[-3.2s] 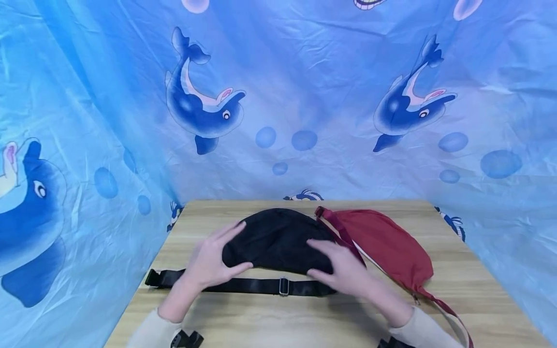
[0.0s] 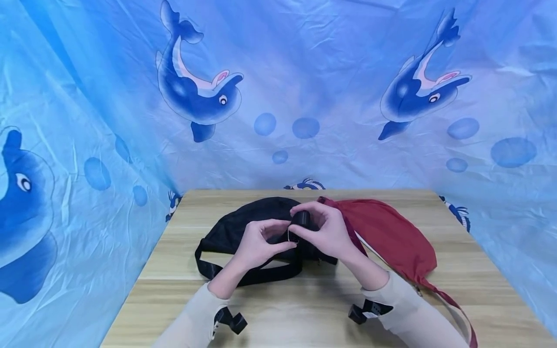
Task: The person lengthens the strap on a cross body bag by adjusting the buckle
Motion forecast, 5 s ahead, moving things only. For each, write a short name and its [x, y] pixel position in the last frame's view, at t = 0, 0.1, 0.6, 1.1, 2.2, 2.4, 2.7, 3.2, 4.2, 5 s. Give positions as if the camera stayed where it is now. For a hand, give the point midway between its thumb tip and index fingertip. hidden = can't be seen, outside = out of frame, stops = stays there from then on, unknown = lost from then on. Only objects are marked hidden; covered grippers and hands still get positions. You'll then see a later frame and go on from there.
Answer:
right hand: [287, 220] [289, 219] [293, 241] [291, 247] [287, 231] [289, 235] [292, 235] [290, 232] [290, 235] [291, 228]

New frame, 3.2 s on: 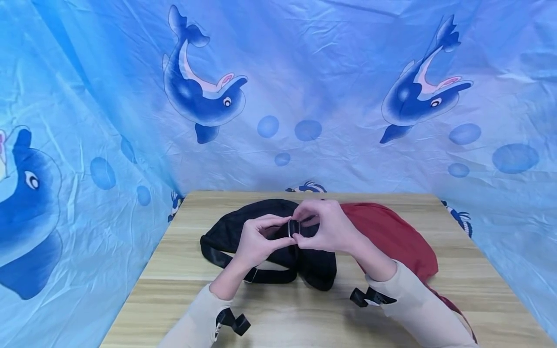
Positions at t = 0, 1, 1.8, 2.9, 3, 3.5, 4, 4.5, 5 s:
left hand: [288, 230] [287, 233] [287, 232] [284, 225] [282, 223] stops
right hand: [290, 230] [289, 234] [291, 227] [290, 214] [289, 224] [291, 238] [295, 243] [286, 242] [292, 244]

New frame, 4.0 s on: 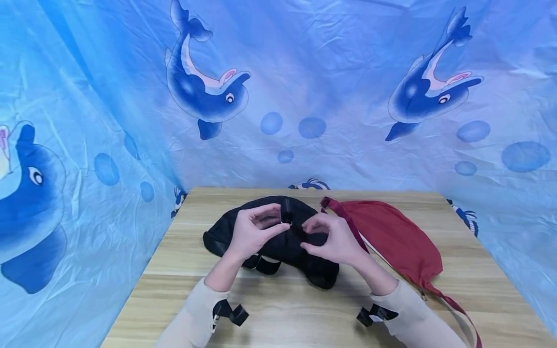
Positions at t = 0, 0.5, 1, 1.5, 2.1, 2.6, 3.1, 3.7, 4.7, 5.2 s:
right hand: [297, 241] [288, 240] [294, 243] [288, 227] [293, 225] [286, 215] [285, 214] [285, 215] [292, 240] [295, 245]

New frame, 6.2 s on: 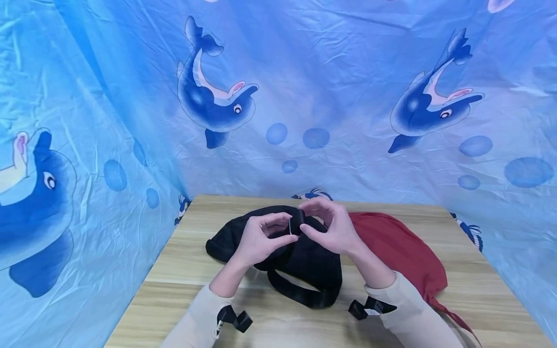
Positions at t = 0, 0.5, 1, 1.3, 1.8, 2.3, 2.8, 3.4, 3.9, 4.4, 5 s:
left hand: [290, 230] [290, 229] [285, 225] [286, 224] [282, 222] [284, 225] [280, 223] [282, 225] [286, 230] [288, 230] [282, 225]
right hand: [293, 221] [292, 216] [289, 229] [283, 245] [288, 253] [289, 254] [293, 255] [289, 253] [290, 230] [292, 229] [285, 211]

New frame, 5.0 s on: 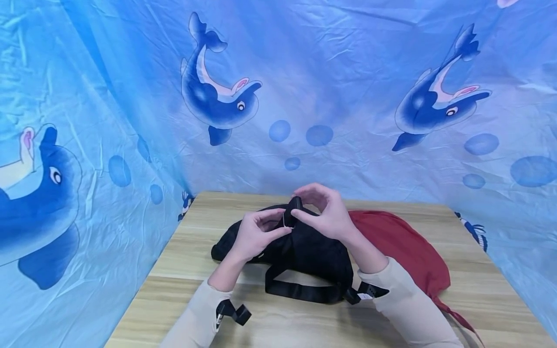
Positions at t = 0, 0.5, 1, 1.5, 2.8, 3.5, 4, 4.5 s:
black crossbody bag: [287, 245] [289, 244] [289, 245] [289, 246] [286, 242] [284, 239] [289, 241] [283, 232]
left hand: [284, 221] [284, 221] [280, 217] [277, 216] [210, 235] [170, 196] [199, 221] [259, 222]
right hand: [286, 208] [289, 207] [284, 235] [286, 242] [354, 224] [370, 293] [364, 307] [375, 294]

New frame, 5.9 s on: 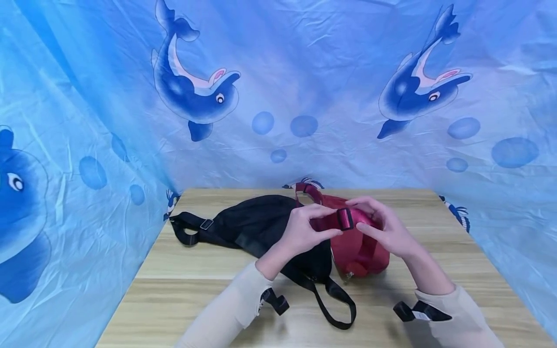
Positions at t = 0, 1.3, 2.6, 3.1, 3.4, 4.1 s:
right hand: [348, 218] [335, 223] [343, 225] [333, 228] [333, 230] [340, 230]

